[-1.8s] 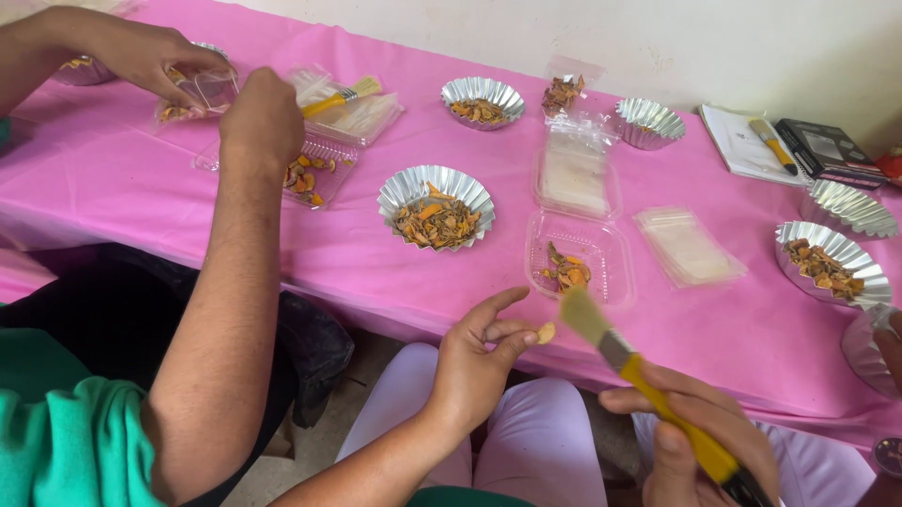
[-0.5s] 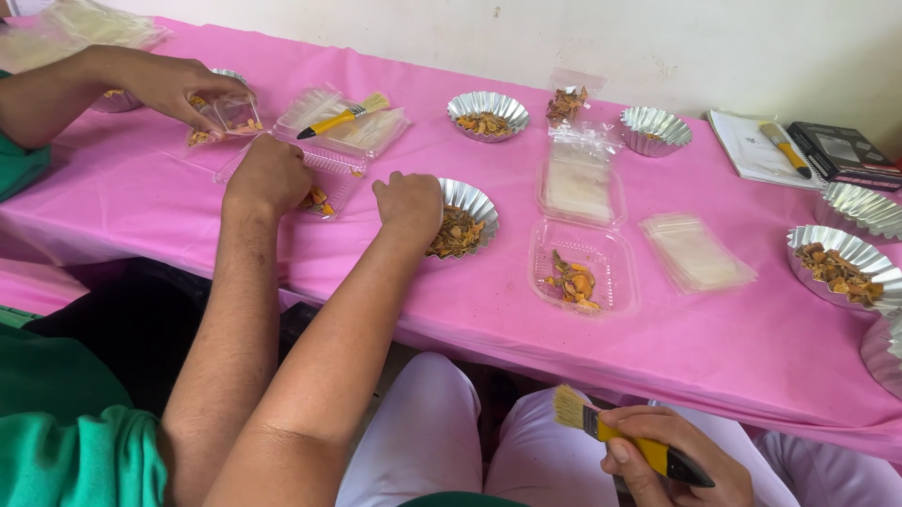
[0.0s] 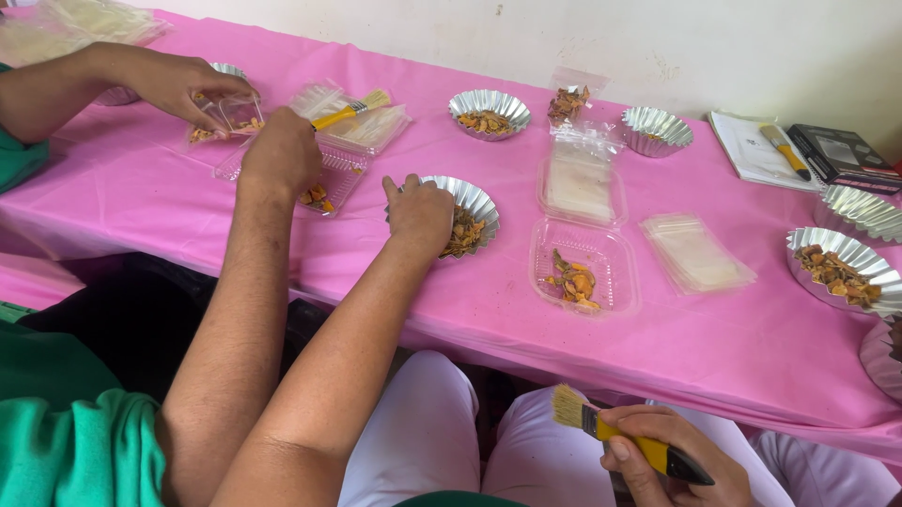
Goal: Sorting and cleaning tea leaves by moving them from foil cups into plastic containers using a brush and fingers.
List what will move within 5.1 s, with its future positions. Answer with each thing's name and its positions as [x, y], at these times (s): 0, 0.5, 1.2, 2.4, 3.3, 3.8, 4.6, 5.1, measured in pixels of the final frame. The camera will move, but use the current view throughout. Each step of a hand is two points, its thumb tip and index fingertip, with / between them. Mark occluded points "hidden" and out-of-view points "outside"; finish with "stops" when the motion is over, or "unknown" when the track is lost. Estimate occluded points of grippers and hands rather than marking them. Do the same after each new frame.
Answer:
yellow-handled paintbrush: [634, 437] [649, 431] [580, 387] [636, 379] [633, 385] [668, 377] [646, 383] [650, 421]
long orange dried tea piece: hidden [474, 204] [537, 291] [553, 301] [552, 316] [564, 321] [569, 352] [552, 325]
left hand: [430, 219]/[442, 214] [473, 205]/[473, 210] [529, 297]/[538, 279] [544, 313]/[547, 279] [535, 321]/[538, 264] [545, 330]/[544, 268] [569, 345]/[573, 344] [546, 319]/[551, 316]
right hand: [621, 434]/[615, 429] [640, 437]/[635, 425] [578, 392]/[574, 378] [642, 388]/[638, 370] [625, 398]/[627, 377] [658, 378]/[661, 364] [638, 380]/[636, 366] [656, 430]/[640, 418]

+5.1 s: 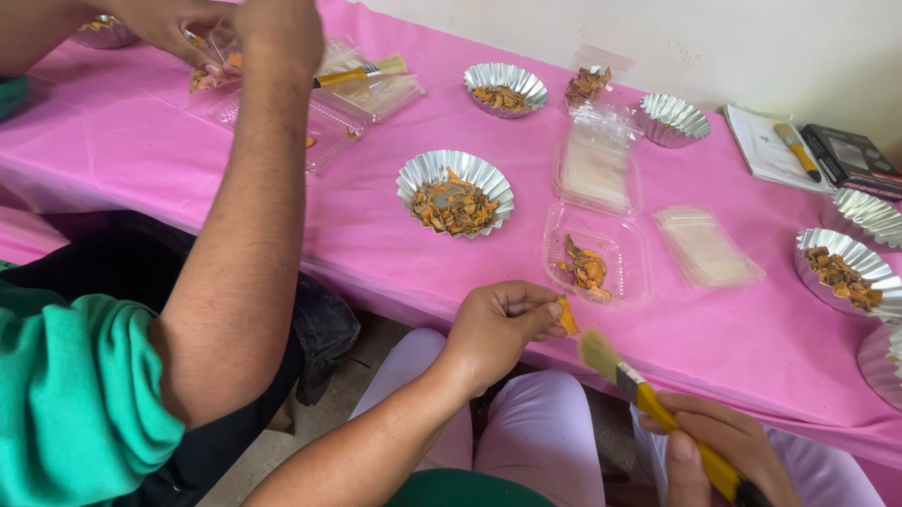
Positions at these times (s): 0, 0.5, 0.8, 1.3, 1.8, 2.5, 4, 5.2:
yellow-handled paintbrush: [668, 420] [633, 397] [610, 395] [610, 391] [626, 390] [681, 406] [724, 412] [667, 403]
long orange dried tea piece: [567, 315] [583, 332] [592, 345] [580, 338] [580, 334] [567, 337] [574, 345] [566, 345]
left hand: [561, 310]/[565, 306] [572, 325]/[578, 314] [582, 340]/[592, 327] [583, 343]/[591, 323] [572, 335]/[582, 324] [561, 327]/[561, 319] [564, 340]/[571, 332] [562, 334]/[565, 331]
right hand: [675, 430]/[656, 416] [636, 387]/[620, 375] [601, 368]/[603, 366] [589, 357]/[597, 352] [599, 369]/[607, 347] [688, 399]/[685, 400] [749, 417]/[731, 399] [673, 400]/[655, 391]

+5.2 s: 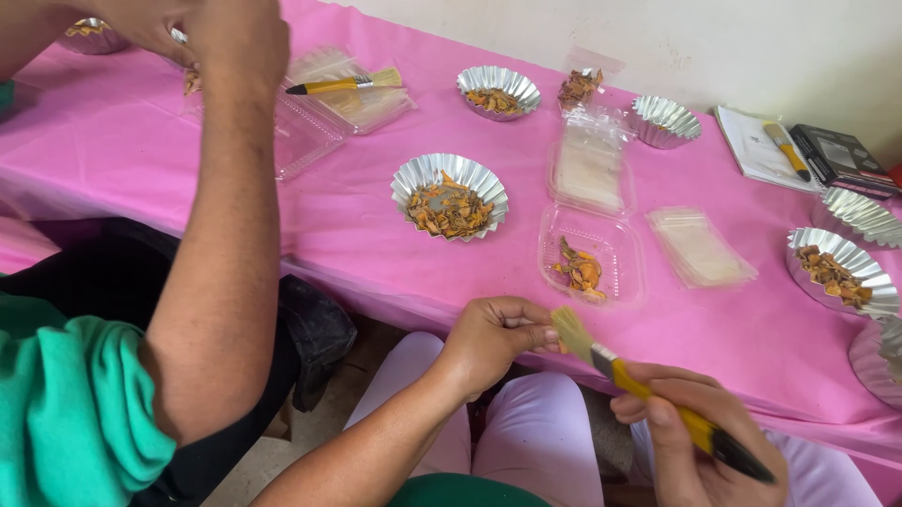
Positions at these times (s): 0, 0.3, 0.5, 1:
yellow-handled paintbrush: [660, 399] [691, 406] [654, 411] [689, 414]
right hand: [666, 395]/[648, 386] [709, 409]/[695, 396] [659, 392]/[636, 387] [695, 402]/[669, 396]

